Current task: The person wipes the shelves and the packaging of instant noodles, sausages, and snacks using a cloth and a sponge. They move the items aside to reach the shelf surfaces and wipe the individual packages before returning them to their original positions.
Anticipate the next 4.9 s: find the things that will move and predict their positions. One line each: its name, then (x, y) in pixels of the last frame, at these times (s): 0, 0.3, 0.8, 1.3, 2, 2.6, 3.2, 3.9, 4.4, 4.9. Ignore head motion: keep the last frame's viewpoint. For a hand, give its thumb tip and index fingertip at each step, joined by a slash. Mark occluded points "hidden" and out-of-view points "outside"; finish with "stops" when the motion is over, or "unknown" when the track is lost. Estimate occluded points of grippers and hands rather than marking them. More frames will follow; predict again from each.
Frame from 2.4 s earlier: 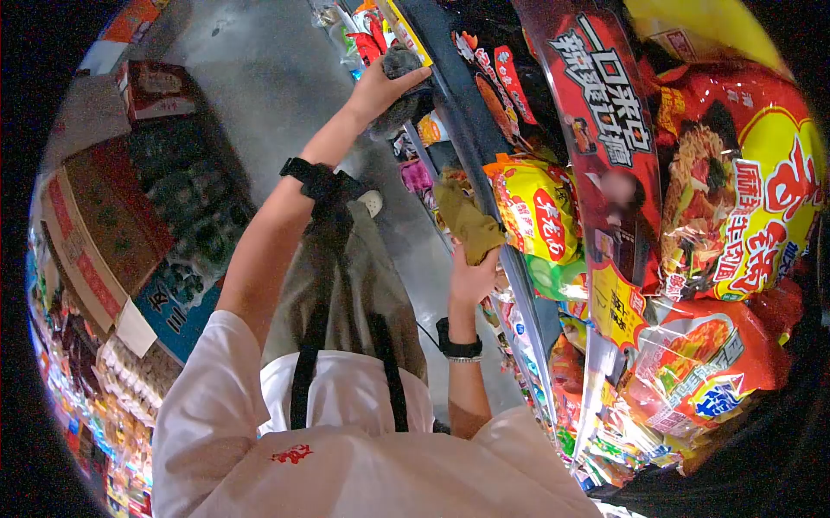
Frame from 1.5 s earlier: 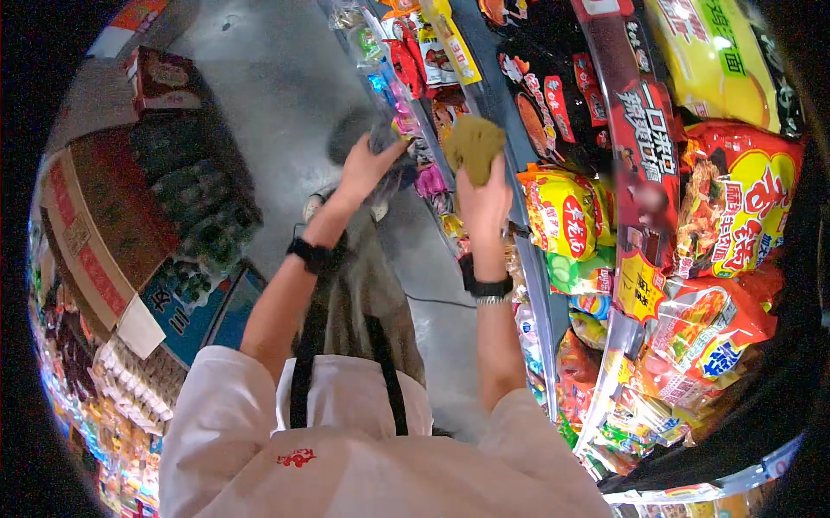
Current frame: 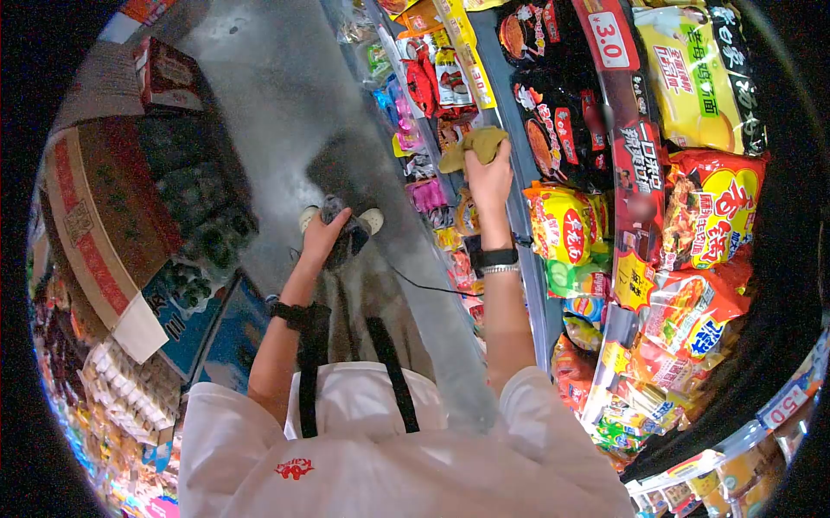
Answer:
olive-yellow cloth: (476, 146) (457, 122) (496, 215) (484, 173) (499, 232) (500, 231) (506, 221) (477, 286) (399, 260) (434, 292)
gray cleaning cloth: (340, 223) (323, 217) (317, 223) (320, 239) (341, 278) (293, 247) (317, 253) (320, 234) (343, 241) (367, 248)
left hand: (347, 210)/(336, 212) (334, 213)/(318, 213) (331, 218)/(305, 213) (333, 231)/(308, 222) (353, 275)/(336, 260) (306, 244)/(288, 237) (324, 265)/(312, 258) (325, 242)/(317, 211) (403, 270)/(413, 247) (379, 257)/(367, 237)
right hand: (464, 155)/(501, 141) (461, 135)/(502, 122) (487, 227)/(522, 219) (472, 186)/(513, 182) (490, 242)/(527, 237) (487, 241)/(525, 241) (494, 222)/(527, 222) (484, 300)/(492, 290) (427, 269)/(419, 277) (426, 314)/(429, 305)

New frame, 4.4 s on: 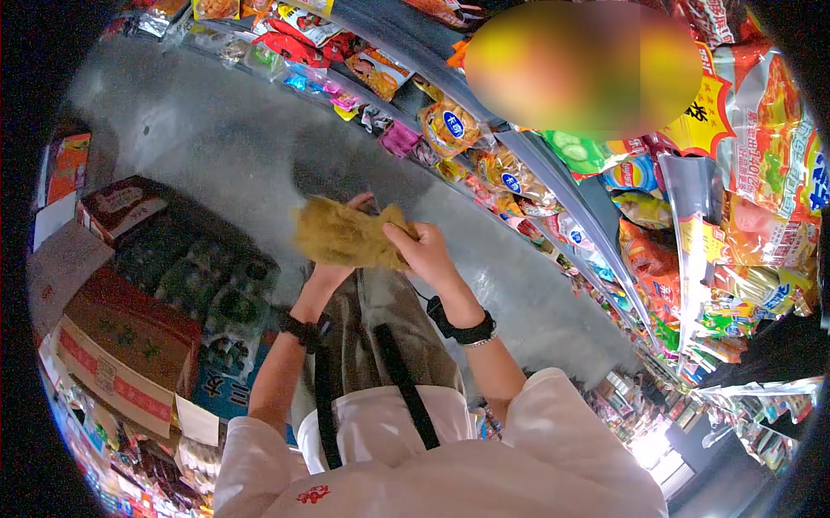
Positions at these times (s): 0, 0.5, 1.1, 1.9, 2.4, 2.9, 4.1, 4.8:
olive-yellow cloth: (350, 236) (420, 246) (403, 245) (519, 159) (531, 178) (566, 217) (580, 228) (575, 206)
gray cleaning cloth: (317, 239) (341, 233) (359, 245) (387, 263) (396, 271) (386, 264) (413, 264) (359, 265)
left hand: (377, 239)/(371, 208) (356, 235)/(338, 221) (388, 236)/(396, 229) (376, 244)/(379, 236) (384, 243)/(397, 244) (372, 236)/(391, 238) (398, 240)/(411, 236) (339, 242)/(358, 244)
right hand: (385, 228)/(389, 240) (420, 279)/(424, 265) (400, 259)/(409, 230) (513, 167)/(530, 144) (540, 190)/(556, 169) (586, 225)/(600, 208) (593, 244)/(609, 226) (576, 214)/(601, 192)

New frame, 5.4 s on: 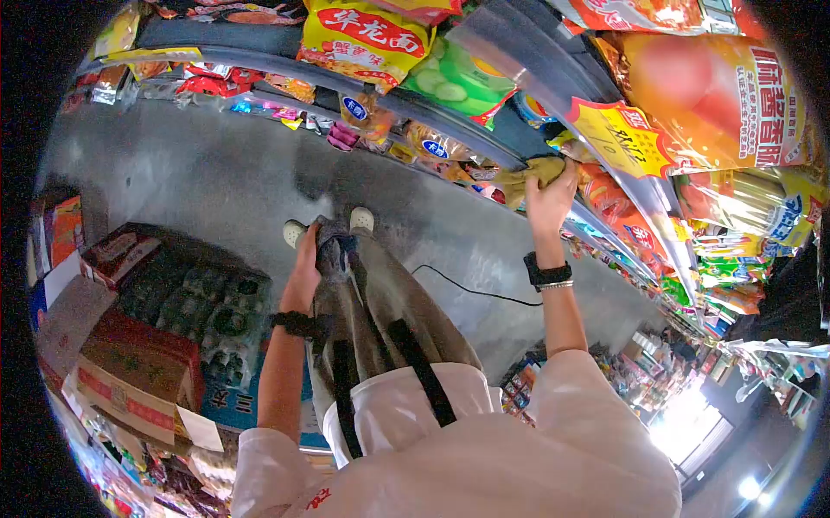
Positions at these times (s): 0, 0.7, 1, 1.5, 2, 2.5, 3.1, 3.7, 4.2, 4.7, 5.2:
olive-yellow cloth: (534, 177) (533, 182) (480, 250) (413, 244) (436, 201) (448, 241) (566, 239) (551, 231) (560, 230) stops
gray cleaning cloth: (333, 250) (315, 266) (355, 278) (311, 366) hidden outside (407, 104) (398, 60) (480, 84) (562, 146) (486, 73)
left hand: (313, 224)/(330, 225) (305, 245)/(299, 246) (368, 284)/(336, 233) (303, 352)/(225, 240) unknown
right hand: (535, 175)/(569, 156) (539, 186)/(574, 172) (514, 240)/(507, 213) (428, 246)/(439, 195) (457, 188)/(455, 160) (469, 232)/(476, 193) (586, 229)/(579, 205) (567, 223)/(561, 195) (574, 222)/(567, 196) (581, 218)/(572, 190) (582, 214)/(569, 185)

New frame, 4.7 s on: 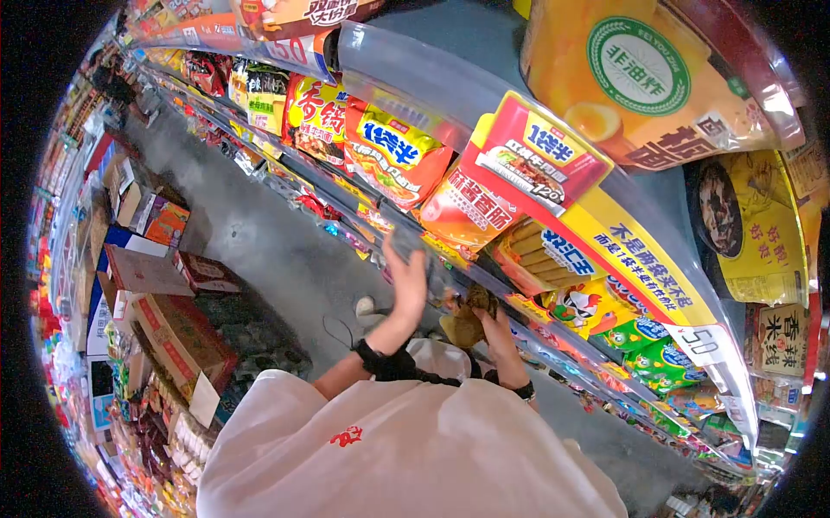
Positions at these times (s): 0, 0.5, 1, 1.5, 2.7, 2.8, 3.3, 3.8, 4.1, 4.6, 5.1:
olive-yellow cloth: (468, 320) (467, 320) (475, 321) (449, 331) (480, 343) (508, 346) (594, 215) (383, 94) (525, 181) (670, 342) (695, 359)
gray cleaning cloth: (415, 253) (389, 227) (418, 247) (333, 231) (399, 121) (365, 137) (304, 241) (317, 285) (338, 288) (410, 288) (387, 307)
left hand: (416, 247)/(394, 227) (390, 227)/(370, 211) (420, 243)/(395, 223) (345, 235)/(309, 198) (406, 136)/(390, 60) (376, 145)/(364, 67) (299, 240)/(282, 208) (317, 283)/(306, 250) (333, 284)/(325, 254) (410, 283)/(406, 250) (383, 303)/(376, 273)
right hand: (474, 310)/(478, 298) (476, 308)/(478, 295) (484, 313)/(489, 300) (455, 322)/(467, 304) (480, 337)/(491, 318) (509, 342)/(534, 313) (609, 260)/(625, 191) (382, 136)/(378, 71) (513, 219)/(513, 159) (668, 369)/(700, 327) (685, 364)/(718, 351)

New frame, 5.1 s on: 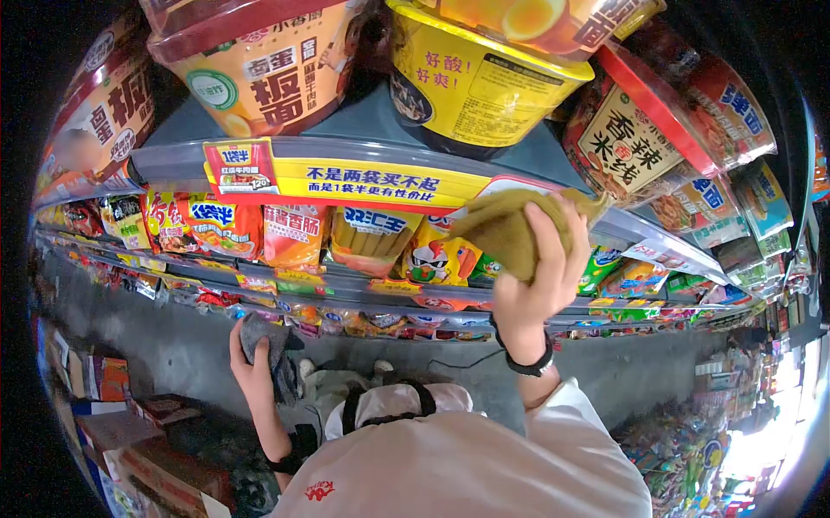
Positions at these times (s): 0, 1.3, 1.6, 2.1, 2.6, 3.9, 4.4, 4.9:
olive-yellow cloth: (516, 229) (571, 253) (613, 269) (622, 283) (543, 338) (512, 314) (518, 319) (531, 277)
gray cleaning cloth: (266, 342) (296, 345) (354, 352) (434, 376) (441, 302) (418, 387) (510, 380) (495, 358)
left hand: (260, 340)/(245, 318) (292, 346)/(278, 322) (355, 351)/(334, 332) (439, 376)/(419, 360) (444, 301)/(418, 296) (404, 387)/(388, 381) (517, 370)/(491, 347) (496, 342)/(463, 315)
right hand: (518, 242)/(529, 205) (584, 250)/(602, 219) (627, 265)/(647, 238) (618, 285)/(632, 262) (544, 337)/(541, 313) (525, 296)/(510, 286) (528, 294)/(518, 267) (528, 271)/(537, 244)

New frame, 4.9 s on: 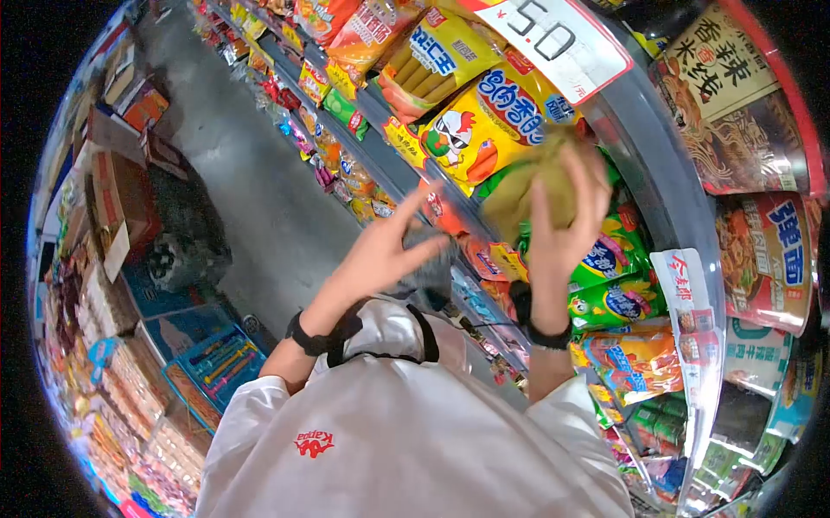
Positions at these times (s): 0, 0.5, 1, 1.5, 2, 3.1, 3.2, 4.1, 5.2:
olive-yellow cloth: (534, 188) (442, 130) (496, 89) (500, 157) (474, 135) (559, 185) (554, 185) (516, 138) (429, 156)
gray cleaning cloth: (427, 259) (415, 212) (396, 203) (397, 201) (404, 202) (420, 98) (453, 111) (450, 120) (402, 61)
left hand: (442, 243)/(436, 185) (427, 201)/(417, 140) (411, 198)/(417, 139) (410, 199)/(420, 140) (414, 200)/(421, 142) (422, 104)/(413, 68) (454, 131)/(450, 88) (451, 147)/(468, 115) (410, 79)/(413, 45)
right hand: (536, 181)/(566, 152) (434, 167)/(433, 139) (480, 102)/(487, 75) (487, 176)/(489, 145) (459, 165)/(462, 136) (571, 181)/(604, 164) (553, 188)/(589, 169) (531, 129)/(554, 95) (428, 175)/(435, 138)

